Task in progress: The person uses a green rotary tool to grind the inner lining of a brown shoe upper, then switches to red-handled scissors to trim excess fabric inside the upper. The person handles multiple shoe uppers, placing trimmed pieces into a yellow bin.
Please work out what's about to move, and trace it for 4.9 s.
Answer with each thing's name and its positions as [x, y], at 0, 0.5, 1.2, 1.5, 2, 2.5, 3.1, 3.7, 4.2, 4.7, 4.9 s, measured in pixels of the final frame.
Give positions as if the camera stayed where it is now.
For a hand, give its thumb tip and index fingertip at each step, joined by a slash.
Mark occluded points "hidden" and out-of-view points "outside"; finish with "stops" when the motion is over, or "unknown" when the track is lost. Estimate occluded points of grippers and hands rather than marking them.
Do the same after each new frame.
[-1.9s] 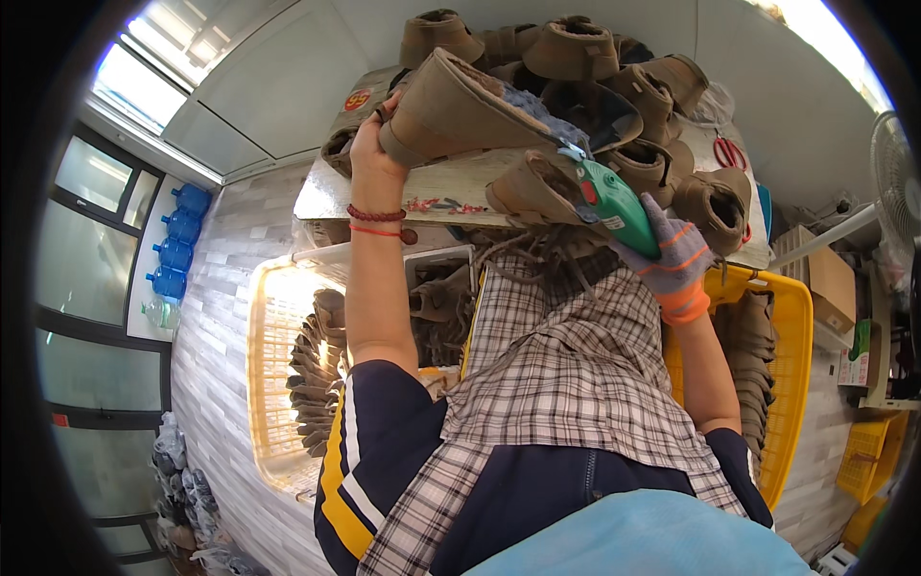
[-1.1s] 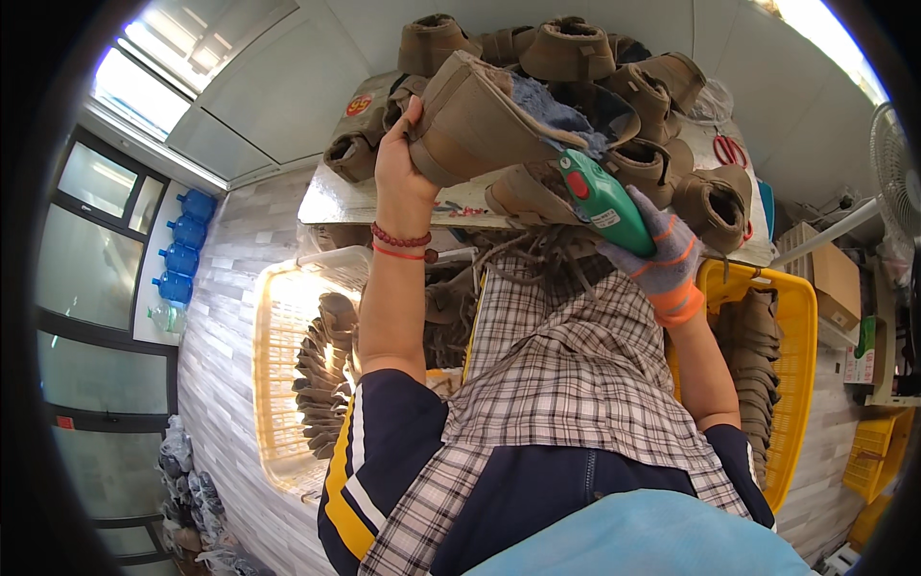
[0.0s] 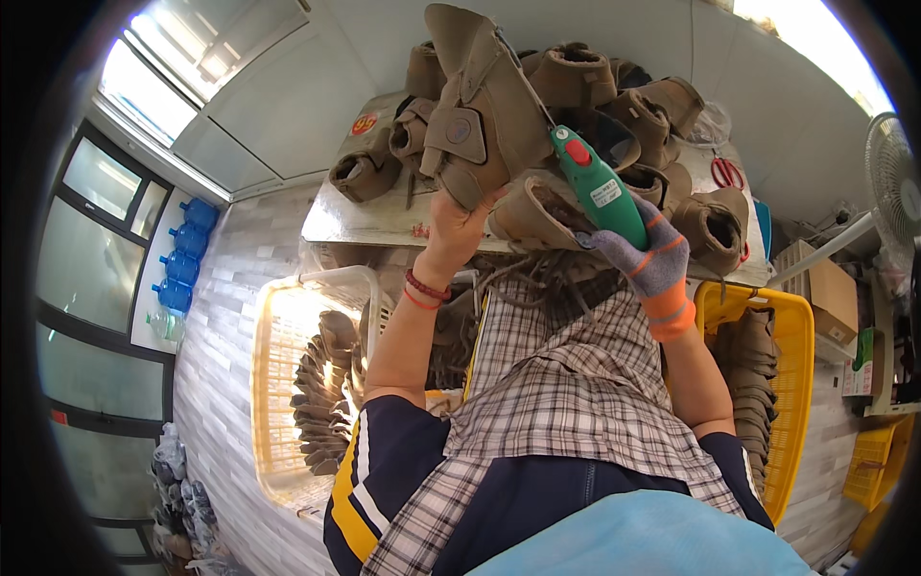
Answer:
green electric cutter: [599, 189] [613, 175] [702, 243] [695, 251] [690, 257] [680, 256] [720, 268] [595, 249] [599, 252] [593, 235] [588, 228]
brown fur-lined shoe upper: [482, 112] [493, 134] [501, 133] stops
brown fur-lined shoe upper: [455, 317] [455, 317] [455, 317] [455, 317] [433, 310] [390, 305] [384, 239] [442, 183] [484, 176] [495, 153] [488, 143]
left hand: [499, 194]/[501, 175] [481, 223]/[500, 204] [375, 134]/[375, 125] [418, 348]/[416, 343] [418, 315]/[411, 316] [339, 328]/[349, 318] [340, 279]/[344, 264] [354, 195]/[376, 175] [403, 175]/[422, 161] [414, 169]/[429, 144] [422, 172]/[425, 141]
right hand: [595, 237]/[615, 192] [622, 208]/[621, 190] [702, 265]/[698, 272] [703, 272]/[701, 286] [694, 282]/[695, 294] [687, 284]/[687, 294] [714, 292]/[717, 289] [602, 280]/[625, 234] [604, 283]/[626, 237] [590, 278]/[620, 222] [584, 274]/[614, 217]

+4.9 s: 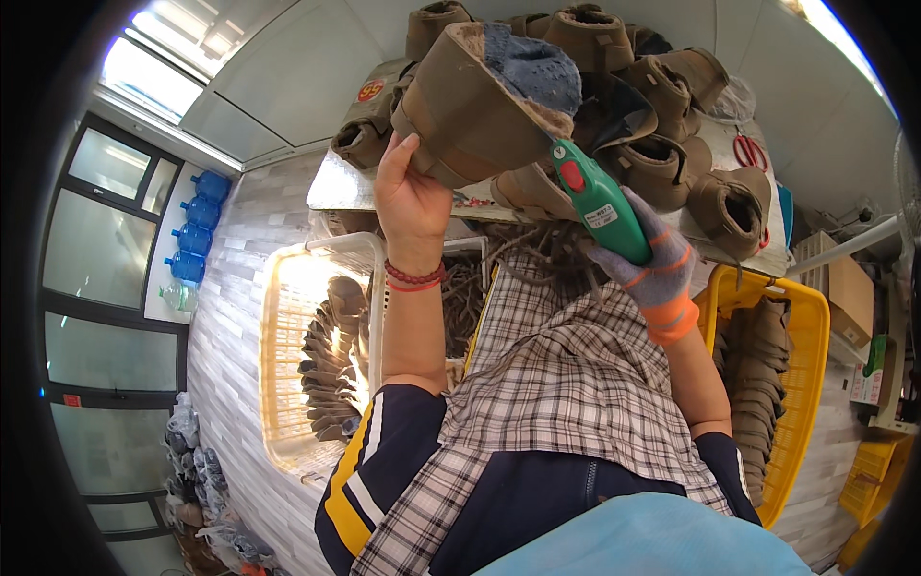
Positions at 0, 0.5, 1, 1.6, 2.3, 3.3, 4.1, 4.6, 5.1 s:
green electric cutter: [599, 202] [712, 196] [802, 213] [788, 215] [804, 240] [811, 317] [762, 357] [711, 389] [711, 389]
red-handled scissors: hidden hidden hidden hidden hidden [737, 213] [736, 212] [778, 242] [609, 216]
brown fur-lined shoe upper: [485, 104] [430, 51] [524, 3] [519, 4] [519, 4] [519, 4] [519, 4] hidden hidden
brown fur-lined shoe upper: [730, 212] [730, 212] [730, 212] [730, 212] [744, 206] [549, 149] [521, 231] [512, 242] [508, 264]
left hand: [409, 138]/[414, 103] [412, 91]/[397, 59] outside [594, 96]/[632, 87] [739, 241]/[740, 228] [447, 207]/[473, 188] [433, 256]/[447, 263] [405, 267]/[426, 261] [407, 268]/[432, 267]
right hand: [591, 254]/[629, 191] [702, 237]/[725, 212] [785, 224]/[795, 234] [776, 229]/[794, 234] [771, 250]/[796, 244] [794, 321]/[796, 319] [760, 234]/[772, 223] [761, 238]/[772, 241] [621, 223]/[593, 181]

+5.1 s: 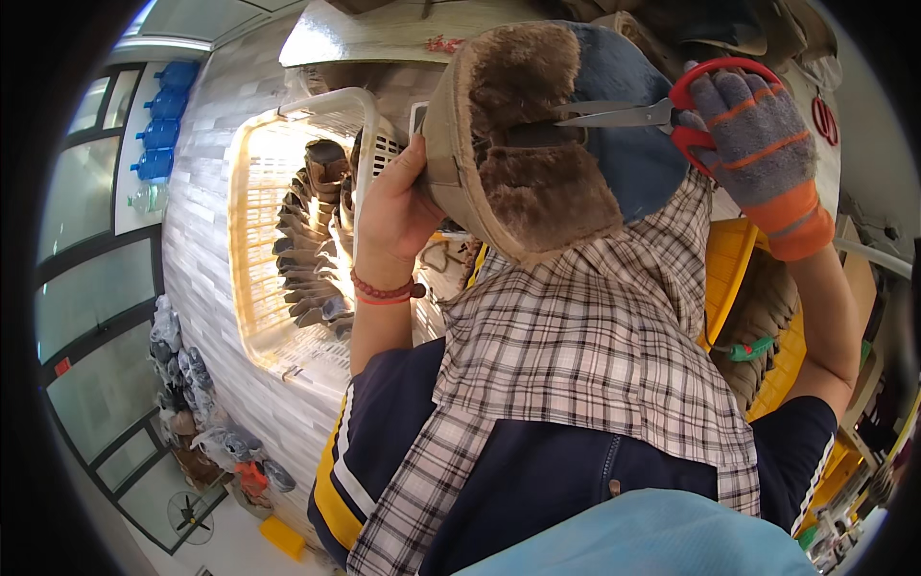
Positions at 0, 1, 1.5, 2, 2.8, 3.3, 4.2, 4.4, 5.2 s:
red-handled scissors: [669, 114] [628, 141] [577, 162] [653, 162] [562, 181] [545, 183] [721, 112] [624, 34] [858, 192]
brown fur-lined shoe upper: [544, 141] [527, 159] [527, 160] [524, 173] [510, 190] [510, 188] [491, 158] [528, 172] [556, 191]
brown fur-lined shoe upper: [622, 76] [622, 76] [622, 76] [622, 76] [622, 76] [622, 76] [622, 76] [608, 52] [808, 134]
left hand: [412, 135]/[449, 135] [404, 147]/[444, 149] [407, 148]/[447, 151] [389, 180]/[425, 166] [408, 188]/[439, 172] [416, 185]/[445, 167] [400, 195]/[430, 172] [434, 191]/[461, 174] [453, 191]/[480, 169]
right hand: [707, 134]/[694, 75] [647, 164]/[652, 115] [603, 180]/[621, 142] [663, 208]/[682, 149] [586, 195]/[592, 171] [578, 201]/[585, 185] [694, 107]/[714, 88] [615, 53]/[645, 34] [827, 164]/[839, 140]

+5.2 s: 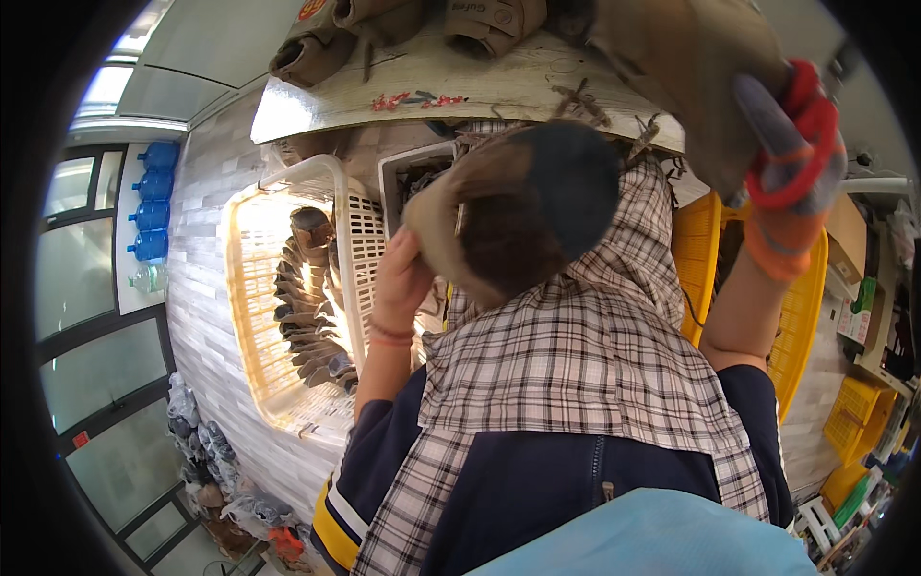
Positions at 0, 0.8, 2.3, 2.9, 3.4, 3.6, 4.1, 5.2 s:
red-handled scissors: [803, 122] [708, 211] [640, 218] [627, 216] [583, 230] [577, 226] [672, 223] [727, 211]
brown fur-lined shoe upper: [511, 213] [589, 223] [504, 201] [464, 206] [465, 207] [466, 204] [500, 191] [572, 183]
brown fur-lined shoe upper: [691, 72] [676, 149] [585, 214] [553, 221] [548, 218] [551, 217] [603, 205] [617, 204]
brown fur-lined shoe upper: [667, 69] [667, 69] [667, 69] hidden hidden hidden hidden [692, 77]
left hand: [412, 233]/[434, 208] [583, 157]/[598, 129] [475, 174]/[501, 169] [442, 186]/[471, 189] [445, 191]/[470, 179] [449, 190]/[473, 180] [482, 195]/[499, 173] [669, 120]/[686, 114]
right hand: [742, 99]/[744, 68] [674, 200]/[690, 187] [604, 259]/[598, 234] [630, 232]/[641, 211] [609, 240]/[612, 217] [608, 232]/[609, 217] [657, 223]/[673, 213] [710, 196]/[708, 197]

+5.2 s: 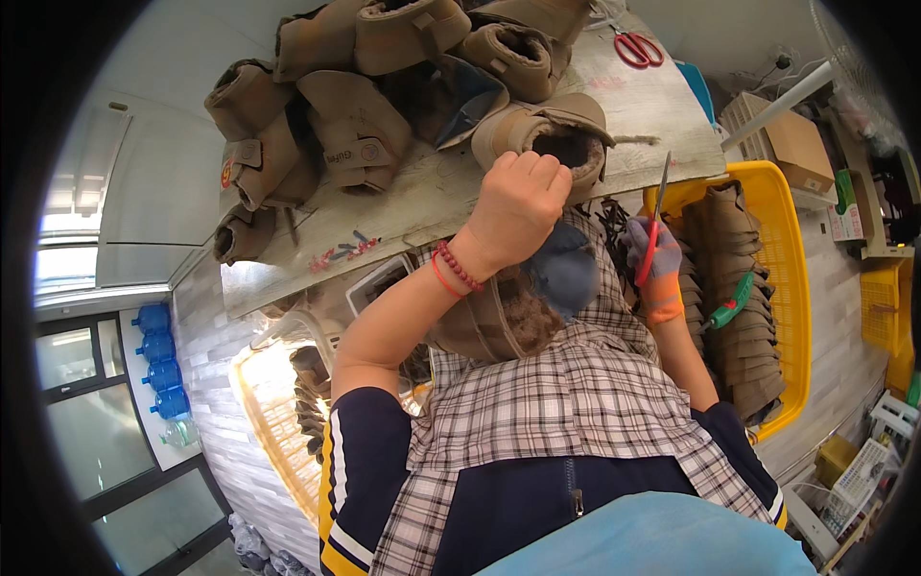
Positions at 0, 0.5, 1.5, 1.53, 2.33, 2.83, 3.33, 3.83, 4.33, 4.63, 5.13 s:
red-handled scissors: [653, 228] [659, 239] [556, 273] [556, 273] [581, 280] [591, 269] [585, 271] [590, 306] [785, 271] [743, 247] [574, 263]
brown fur-lined shoe upper: [357, 130] [357, 130] [357, 130] [357, 130] [344, 137] [311, 256] [373, 251] [535, 272] [704, 273] [660, 282] [552, 301]
brown fur-lined shoe upper: [455, 325] [455, 325] [436, 313] [442, 315] [461, 326] [461, 326] [461, 326] [461, 326] [475, 300] [479, 298] [486, 312]
brown fur-lined shoe upper: [521, 304] [521, 304] [483, 305] [491, 304] [506, 308] [506, 308] [506, 308] [506, 308] [501, 292] [506, 292] [509, 309]
brown fur-lined shoe upper: [544, 141] [542, 147] [532, 293] [536, 294] [545, 286] [528, 296] [533, 296] [533, 296] [550, 287] [541, 289] [522, 309]
left hand: [547, 191]/[560, 177] [551, 199]/[565, 180] [447, 294]/[414, 275] [445, 298]/[414, 279] [369, 197]/[363, 197] [290, 314]/[294, 314] [297, 299]/[312, 291] [453, 229]/[484, 214] [477, 283]/[465, 258] [481, 283]/[467, 258] [481, 294]/[467, 272]
right hand: [631, 223]/[631, 223] [641, 236]/[638, 229] [536, 313]/[539, 276] [531, 317]/[532, 280] [570, 286]/[558, 277] [578, 288]/[564, 255] [579, 290]/[589, 260] [521, 319]/[547, 242] [768, 279]/[745, 231] [706, 273]/[697, 228] [540, 300]/[536, 269]

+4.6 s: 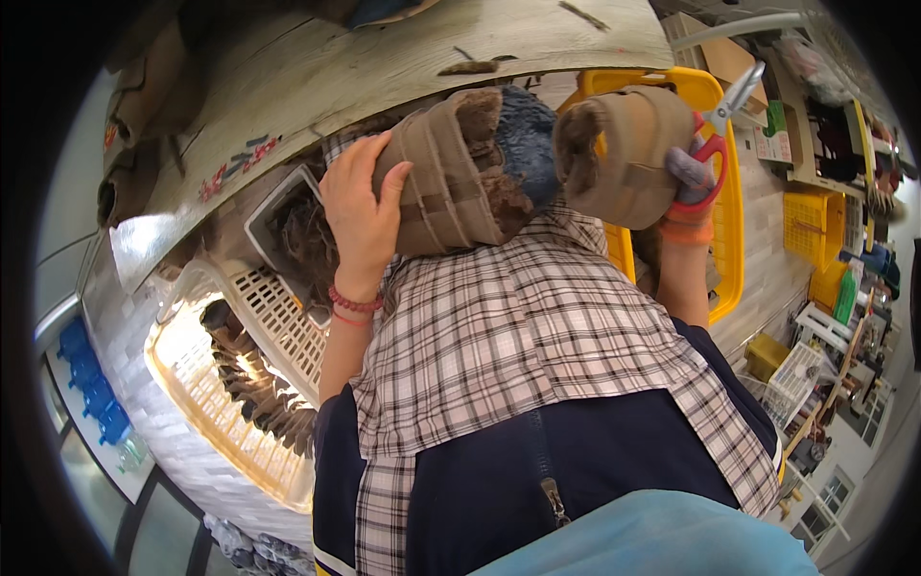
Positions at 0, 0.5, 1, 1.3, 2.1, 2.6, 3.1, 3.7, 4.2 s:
red-handled scissors: [714, 132] [524, 133] [550, 120] [579, 117] [586, 11] [645, 22] [566, 23] [476, 35] outside
brown fur-lined shoe upper: [626, 156] [494, 177] [499, 163] [506, 157] [493, 194] stops
brown fur-lined shoe upper: hidden hidden hidden hidden hidden outside [197, 148] [236, 171] [246, 159]
brown fur-lined shoe upper: [401, 187] [393, 210] [359, 237] stops
brown fur-lined shoe upper: [486, 163] [464, 188] [462, 178] stops
brown fur-lined shoe upper: outside outside outside outside outside outside [456, 16] [384, 36] outside
left hand: [408, 163]/[388, 136] [409, 176]/[388, 154] outside outside [357, 36]/[321, 11] [255, 53]/[236, 63] [152, 203]/[151, 179] [177, 225]/[187, 192] [177, 234]/[187, 203]
right hand: [675, 151]/[661, 108] [483, 177]/[475, 144] [541, 125]/[519, 124] [568, 118]/[548, 115] [519, 12]/outside [594, 21]/outside [487, 58]/[497, 2] [407, 78]/[426, 13] [394, 19]/outside

